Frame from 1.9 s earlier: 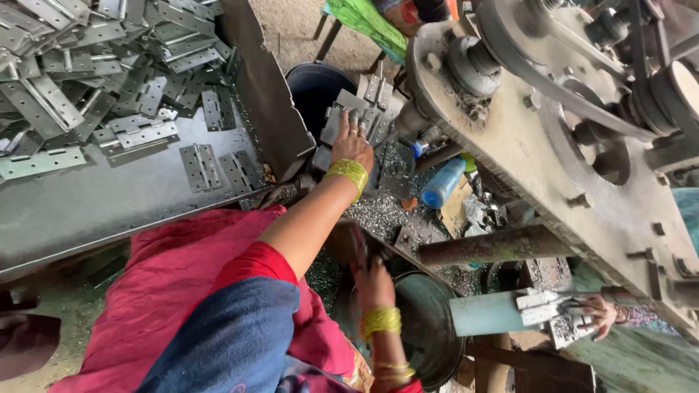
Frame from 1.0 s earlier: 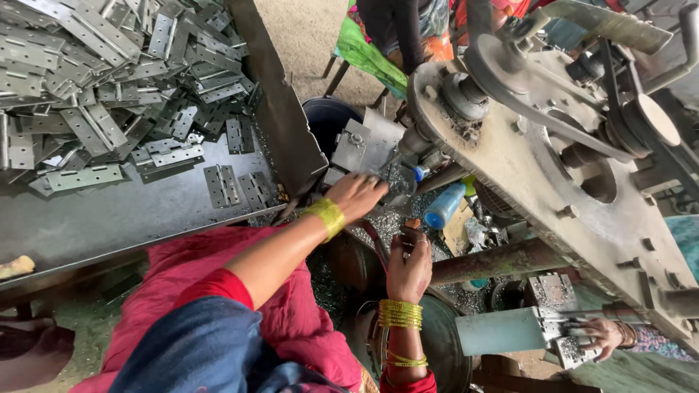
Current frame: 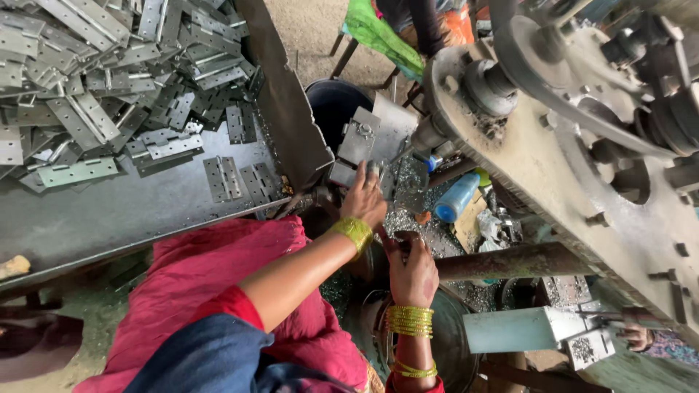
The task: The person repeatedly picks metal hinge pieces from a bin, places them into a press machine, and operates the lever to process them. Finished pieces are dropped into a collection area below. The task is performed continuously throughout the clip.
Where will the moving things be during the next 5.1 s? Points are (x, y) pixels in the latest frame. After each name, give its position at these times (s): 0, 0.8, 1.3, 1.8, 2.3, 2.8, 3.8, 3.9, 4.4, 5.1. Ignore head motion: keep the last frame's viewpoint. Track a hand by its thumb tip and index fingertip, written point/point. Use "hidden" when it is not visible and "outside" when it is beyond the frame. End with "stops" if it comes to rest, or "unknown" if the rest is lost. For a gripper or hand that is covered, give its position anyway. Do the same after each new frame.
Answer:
press lever handle: (387, 240) (380, 251) (380, 256) (374, 262) (374, 265) (373, 264) (373, 261) (373, 268) (382, 252) (371, 270)
steel hinge: (379, 177) (376, 171) (376, 164) (376, 158) (376, 153) (377, 149) (380, 149) (380, 148) (380, 149) (384, 141)
left hand: (377, 201)/(368, 191) (372, 200)/(367, 192) (376, 189)/(369, 183) (378, 188)/(371, 184) (372, 181)/(369, 176) (371, 186)/(375, 175) (374, 182)/(370, 171) (377, 176)/(377, 164) (377, 180)/(373, 171) (385, 168)/(384, 156)
right hand: (396, 244)/(406, 238) (376, 270)/(390, 266) (375, 273)/(384, 274) (368, 281)/(381, 278) (365, 282)/(377, 281) (363, 286)/(370, 287) (369, 279)/(387, 275) (365, 282)/(382, 278) (376, 272)/(391, 266) (363, 286)/(377, 282)

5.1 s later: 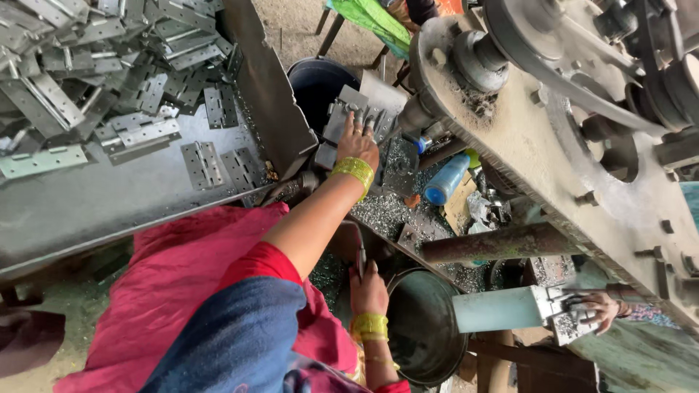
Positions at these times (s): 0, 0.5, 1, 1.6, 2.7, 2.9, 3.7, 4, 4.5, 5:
press lever handle: (360, 253) (356, 256) (374, 233) (373, 229) (365, 225) (366, 226) (369, 210) (371, 210) (374, 214) (371, 215)
steel hinge: (370, 121) (371, 119) (352, 180) (360, 169) (370, 101) hidden hidden hidden hidden hidden
steel hinge: (241, 169) (241, 169) (241, 169) (241, 169) (241, 169) (241, 169) (236, 164) (326, 178) (361, 160) (362, 153)
left hand: (372, 150)/(371, 137) (369, 149)/(373, 132) (350, 199)/(358, 188) (352, 194)/(352, 179) (345, 175)/(347, 158) (265, 182)/(263, 169) (226, 166)/(230, 162) (314, 180)/(323, 173) (362, 187)/(357, 185) (364, 176)/(352, 173)
right hand: (352, 270)/(367, 265) (346, 271)/(359, 265) (387, 233)/(403, 222) (387, 229)/(395, 225) (379, 228)/(390, 217) (383, 226)/(392, 216) (389, 201)/(397, 199) (390, 202)/(397, 203) (389, 206)/(397, 205) (377, 222)/(395, 212)

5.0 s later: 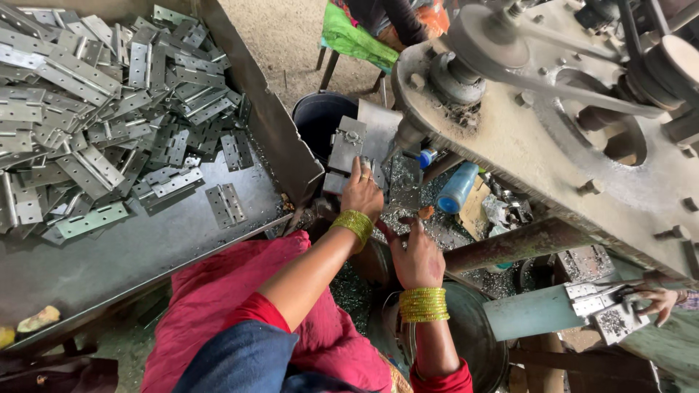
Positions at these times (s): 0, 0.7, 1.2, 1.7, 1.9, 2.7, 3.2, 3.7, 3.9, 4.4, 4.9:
press lever handle: (387, 231) (382, 255) (384, 257) (383, 256) (379, 271) (385, 261) (382, 267) (381, 271) (386, 258) (381, 267) (391, 250)
steel hinge: (371, 175) (372, 176) (374, 167) (371, 165) (368, 164) (372, 154) (372, 152) (374, 144) (371, 142) (369, 142) (374, 214)
left hand: (376, 195)/(365, 195) (375, 197)/(367, 183) (378, 188)/(369, 180) (374, 188)/(366, 183) (376, 186)/(370, 174) (372, 182)/(366, 169) (373, 180)/(369, 172) (379, 172)/(376, 158) (373, 171)/(368, 156) (370, 171)/(371, 157) (372, 215)/(376, 206)
right hand: (393, 237)/(410, 225) (382, 275)/(396, 269) (381, 276)/(393, 270) (381, 275)/(394, 273) (368, 291)/(380, 289) (380, 277)/(396, 275) (376, 284)/(391, 278) (372, 286)/(383, 282) (385, 274)/(397, 271) (373, 287)/(387, 282) (406, 242)/(416, 234)

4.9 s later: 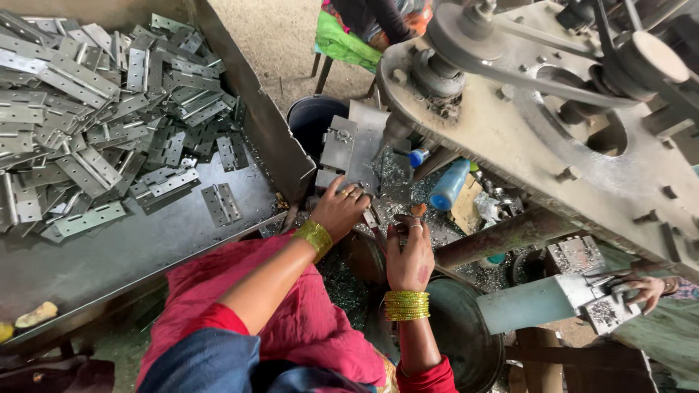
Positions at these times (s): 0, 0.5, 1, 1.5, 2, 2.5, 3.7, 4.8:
press lever handle: (379, 237) (382, 237) (375, 232) (376, 256) (374, 262) (370, 264) (375, 261) (361, 222)
steel hinge: (364, 205) (361, 178) (363, 168) (359, 174) (360, 172) (360, 163) (362, 144) (364, 142)
left hand: (362, 207)/(365, 197) (368, 194)/(368, 191) (371, 186)/(359, 183) (356, 189)/(351, 172) (358, 189)/(350, 178) (362, 179)/(355, 168) (364, 171)/(360, 160) (192, 232)/(192, 224)
right hand: (393, 229)/(403, 221) (396, 227)/(400, 224) (384, 243)/(389, 231) (371, 267)/(386, 264) (364, 277)/(378, 273) (362, 279)/(373, 278) (368, 275)/(385, 269) (382, 246)/(393, 237)

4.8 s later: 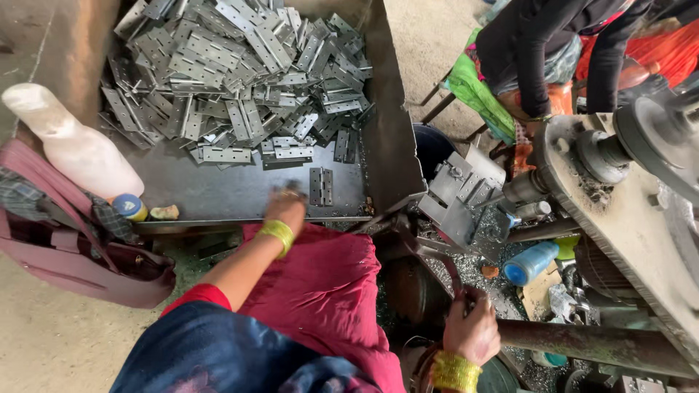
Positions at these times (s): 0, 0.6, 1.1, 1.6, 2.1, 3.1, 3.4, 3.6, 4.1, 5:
press lever handle: (450, 265) (452, 242) (454, 250) (461, 261) (465, 269) (442, 297) (430, 307) (433, 305) (428, 306) (429, 310)
steel hinge: (293, 153) (299, 154) (295, 173) (326, 184) (419, 221) (455, 217) (457, 215) (458, 216) (457, 212) (464, 197)
steel hinge: (283, 164) (281, 163) (290, 197) (279, 202) stops
left hand: (298, 206)/(300, 199) (297, 162)/(300, 145) (285, 162)/(282, 156) (319, 184)/(318, 179) (418, 225)/(421, 220) (456, 239)/(451, 223) (462, 237)/(451, 223) (461, 240)/(453, 231) (453, 236)/(449, 226) (461, 218)/(460, 209)
right hand: (462, 298)/(476, 295) (476, 251)/(486, 263) (471, 261)/(481, 264) (467, 276)/(474, 280) (465, 281)/(474, 283) (430, 310)/(454, 302) (424, 316)/(437, 319) (425, 315)/(437, 321) (415, 319)/(426, 322) (416, 322)/(425, 322)

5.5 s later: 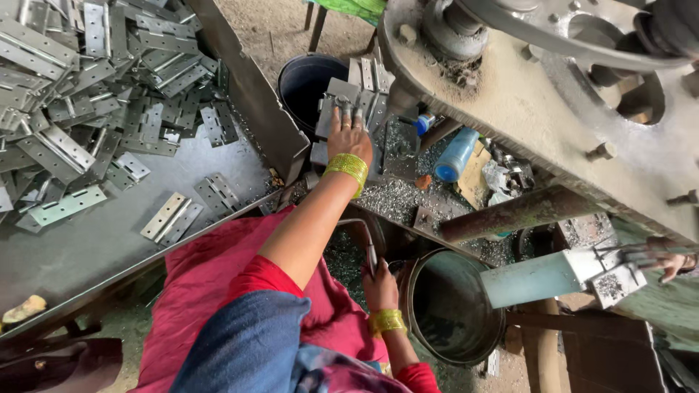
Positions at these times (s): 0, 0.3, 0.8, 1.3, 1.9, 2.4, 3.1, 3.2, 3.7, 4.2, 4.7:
press lever handle: (370, 249) (376, 241) (382, 222) (379, 214) (373, 242) (370, 248) (371, 244) (376, 237) (373, 244) (371, 247) (368, 223)
steel hinge: (217, 194) (217, 194) (217, 194) (217, 194) (217, 194) (217, 194) (217, 194) (217, 194) (217, 194) (217, 194) (204, 190)
steel hinge: (363, 110) (360, 112) (394, 146) (355, 157) (358, 145) (358, 143) (357, 132) (359, 125) (359, 120) (364, 111) (361, 114)
left hand: (363, 141)/(360, 128) (362, 150)/(359, 136) (392, 157)/(392, 150) (358, 180)/(350, 165) (363, 168)/(352, 147) (361, 166)/(352, 149) (361, 157)/(354, 145) (361, 155)/(353, 148) (356, 145)/(355, 128) (369, 139)/(364, 125) (228, 212)/(234, 199)
right hand: (367, 263)/(383, 253) (371, 255)/(393, 245) (398, 214)/(416, 198) (394, 215)/(400, 208) (366, 263)/(380, 256) (364, 262)/(377, 259) (362, 262)/(374, 256) (371, 253)/(386, 249) (368, 258)/(379, 254) (363, 264)/(377, 257) (377, 250)/(400, 238)

